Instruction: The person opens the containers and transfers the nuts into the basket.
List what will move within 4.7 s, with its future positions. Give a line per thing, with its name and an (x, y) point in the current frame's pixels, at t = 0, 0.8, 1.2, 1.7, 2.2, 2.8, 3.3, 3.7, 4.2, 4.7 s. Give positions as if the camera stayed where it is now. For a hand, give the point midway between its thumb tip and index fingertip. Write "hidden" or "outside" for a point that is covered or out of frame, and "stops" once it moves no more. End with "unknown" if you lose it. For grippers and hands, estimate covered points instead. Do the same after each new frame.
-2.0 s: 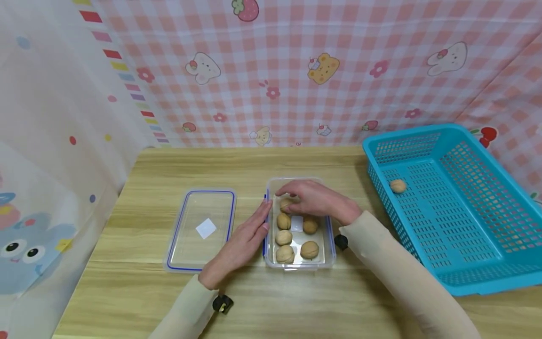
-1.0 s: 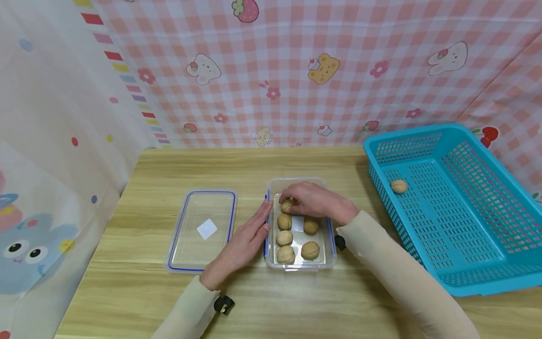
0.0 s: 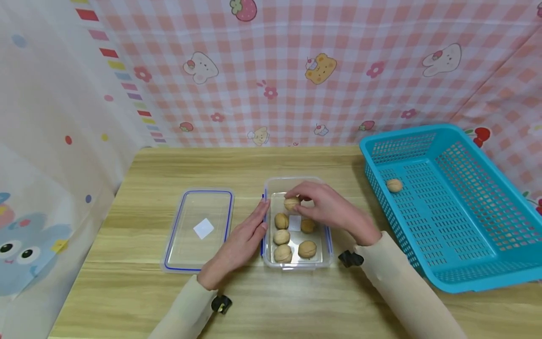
light brown walnut: (291, 203) (303, 207) (316, 209) (334, 207) (366, 201) (409, 182) (422, 174) (421, 170) (419, 169) (415, 173)
right hand: (287, 202) (298, 206) (311, 209) (329, 207) (360, 202) (401, 183) (413, 173) (412, 168) (407, 166) (403, 169)

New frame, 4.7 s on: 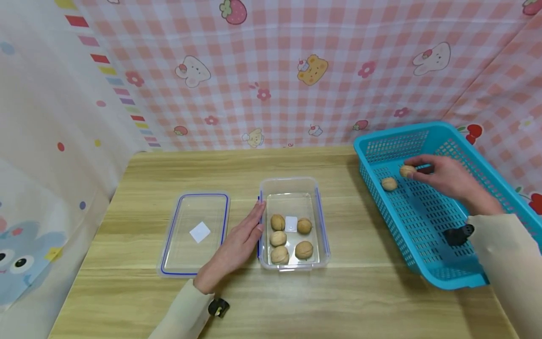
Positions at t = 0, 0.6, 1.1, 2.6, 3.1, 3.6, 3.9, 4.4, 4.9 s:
light brown walnut: (408, 171) (407, 179) stops
right hand: (397, 168) (396, 175) (397, 177) (412, 158) (421, 154) (418, 161) (401, 169) (351, 188) (311, 198)

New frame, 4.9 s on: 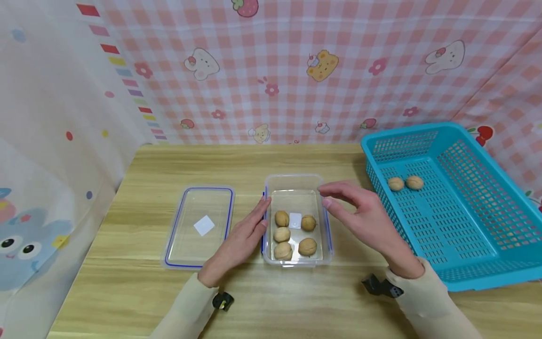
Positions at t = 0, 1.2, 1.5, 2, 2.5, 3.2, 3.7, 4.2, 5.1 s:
darker golden walnut: (281, 218) (281, 218) (281, 218) (282, 219) (282, 219) (286, 215) (296, 210) (307, 212) (347, 211)
right hand: (318, 195) (280, 211) (277, 214) (276, 217) (277, 219) (280, 213) (290, 210) (303, 212) (341, 211)

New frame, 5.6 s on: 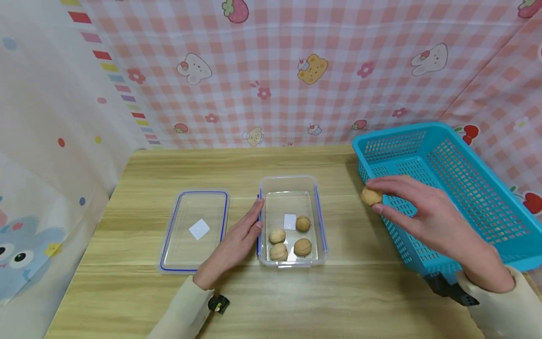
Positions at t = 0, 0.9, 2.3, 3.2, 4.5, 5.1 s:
darker golden walnut: (371, 196) (417, 167) (422, 182) (420, 187) stops
right hand: (364, 198) (410, 168) (413, 180) (411, 185) (422, 166) (418, 168)

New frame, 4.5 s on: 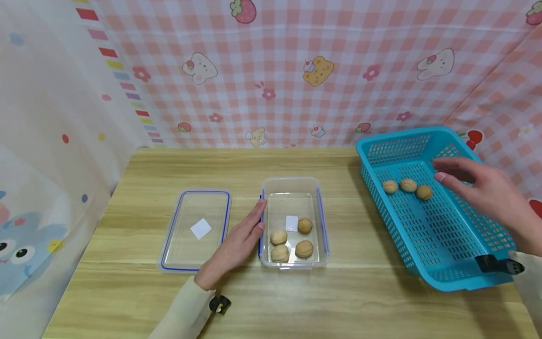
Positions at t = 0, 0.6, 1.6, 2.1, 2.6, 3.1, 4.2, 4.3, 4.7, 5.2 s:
right hand: (426, 170) (423, 172) (362, 201) (322, 216) (290, 223) (279, 225) (273, 235) (273, 236) (274, 235) (279, 230)

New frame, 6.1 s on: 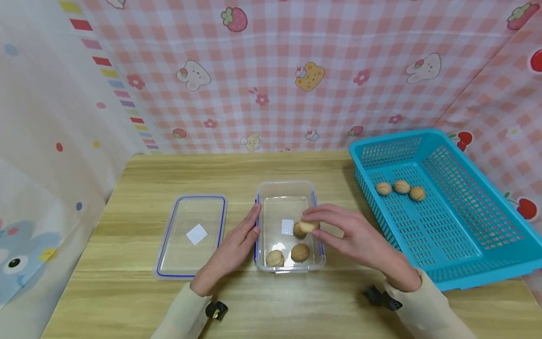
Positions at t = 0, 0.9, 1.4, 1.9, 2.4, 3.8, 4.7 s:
pale walnut: (308, 225) (369, 210) (399, 193) (409, 175) (403, 185) (395, 203) (396, 204)
right hand: (306, 225) (363, 213) (392, 194) (400, 176) (393, 181) (385, 201) (398, 184)

